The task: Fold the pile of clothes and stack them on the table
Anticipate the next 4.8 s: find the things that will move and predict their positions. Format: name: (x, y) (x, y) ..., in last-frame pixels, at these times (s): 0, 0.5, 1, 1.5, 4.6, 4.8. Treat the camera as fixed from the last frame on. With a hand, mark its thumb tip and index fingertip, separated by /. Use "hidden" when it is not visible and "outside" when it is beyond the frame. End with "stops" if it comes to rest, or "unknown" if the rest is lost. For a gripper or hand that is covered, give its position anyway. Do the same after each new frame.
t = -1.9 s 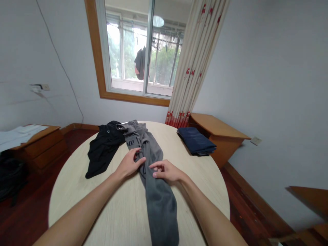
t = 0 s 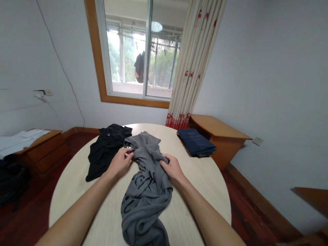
gray printed T-shirt: (147, 183) (142, 182) (143, 180) (148, 182) (135, 164) (148, 155)
left hand: (133, 153)/(133, 151) (133, 152)/(133, 153) (123, 160)/(127, 148) (117, 150)/(117, 146) (105, 99)/(100, 86) (126, 127)/(126, 122)
right hand: (161, 161)/(158, 158) (157, 165)/(154, 159) (168, 170)/(162, 166) (170, 163)/(170, 156) (193, 106)/(199, 94) (174, 125)/(178, 117)

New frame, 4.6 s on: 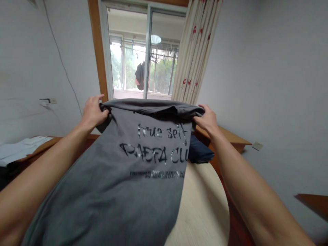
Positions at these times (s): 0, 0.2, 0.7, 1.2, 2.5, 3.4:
gray printed T-shirt: (136, 171) (148, 162) (150, 163) (145, 164) (149, 186) (150, 189)
left hand: (108, 110)/(104, 99) (127, 136)/(127, 130) (105, 208)/(112, 193) (106, 191)/(106, 195) (133, 207)/(135, 205) (121, 187)/(119, 174)
right hand: (189, 115)/(194, 104) (173, 133)/(176, 125) (195, 187)/(192, 184) (171, 167)/(172, 160) (174, 193)/(174, 179) (182, 180)/(185, 172)

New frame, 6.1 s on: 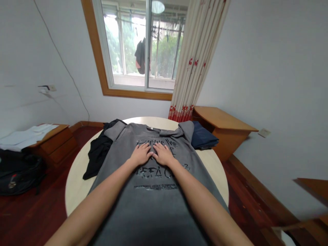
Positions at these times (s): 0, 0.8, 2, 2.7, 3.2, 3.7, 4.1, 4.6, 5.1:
gray printed T-shirt: (153, 174) (155, 165) (154, 171) (153, 170) (154, 172) (154, 172) (155, 174) stops
left hand: (152, 152)/(150, 148) (140, 128)/(139, 127) (132, 123)/(129, 123) (113, 129)/(110, 132) (108, 124)/(107, 126) (101, 130)/(97, 125) (141, 133)/(140, 130) stops
right hand: (152, 155)/(153, 147) (173, 136)/(173, 131) unknown

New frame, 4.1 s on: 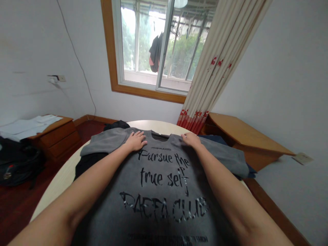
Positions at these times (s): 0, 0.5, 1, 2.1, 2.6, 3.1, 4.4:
left hand: (147, 143)/(146, 138) (146, 145)/(146, 141) (146, 145)/(146, 141) (151, 146)/(150, 140) (156, 156)/(153, 148) (136, 178)/(135, 165) (102, 133)/(101, 132)
right hand: (182, 135)/(184, 138) (175, 137)/(176, 138) (174, 140)/(174, 139) (156, 148)/(160, 142) (182, 160)/(184, 154) (202, 186)/(206, 176) (180, 174)/(179, 167)

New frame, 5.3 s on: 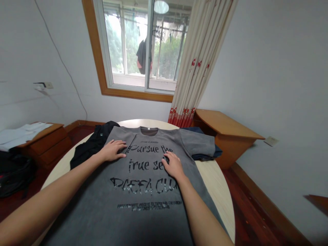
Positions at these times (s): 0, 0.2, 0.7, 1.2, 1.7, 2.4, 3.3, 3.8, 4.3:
left hand: (126, 155)/(127, 147) (125, 148)/(125, 147) (125, 138)/(124, 134) (120, 128)/(115, 129) (122, 129)/(117, 125) (129, 134)/(125, 128) (149, 156)/(149, 149) stops

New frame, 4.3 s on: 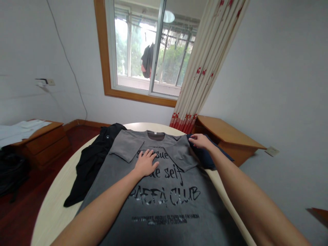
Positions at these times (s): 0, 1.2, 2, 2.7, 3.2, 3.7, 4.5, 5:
gray printed T-shirt: (161, 195) (161, 193) (162, 194) (158, 196) (158, 196) (158, 196) (160, 218) (169, 211)
left hand: (158, 162)/(156, 154) (159, 162)/(157, 154) (159, 161)/(157, 154) (159, 162)/(157, 154) (156, 165)/(154, 164) (103, 208)/(100, 192) outside outside
right hand: (189, 139)/(190, 138) (189, 137)/(186, 133) (189, 134)/(189, 135) (177, 153)/(177, 147) (167, 165)/(169, 157) (164, 179)/(168, 167) (168, 185)/(167, 178) (165, 188)/(163, 182)

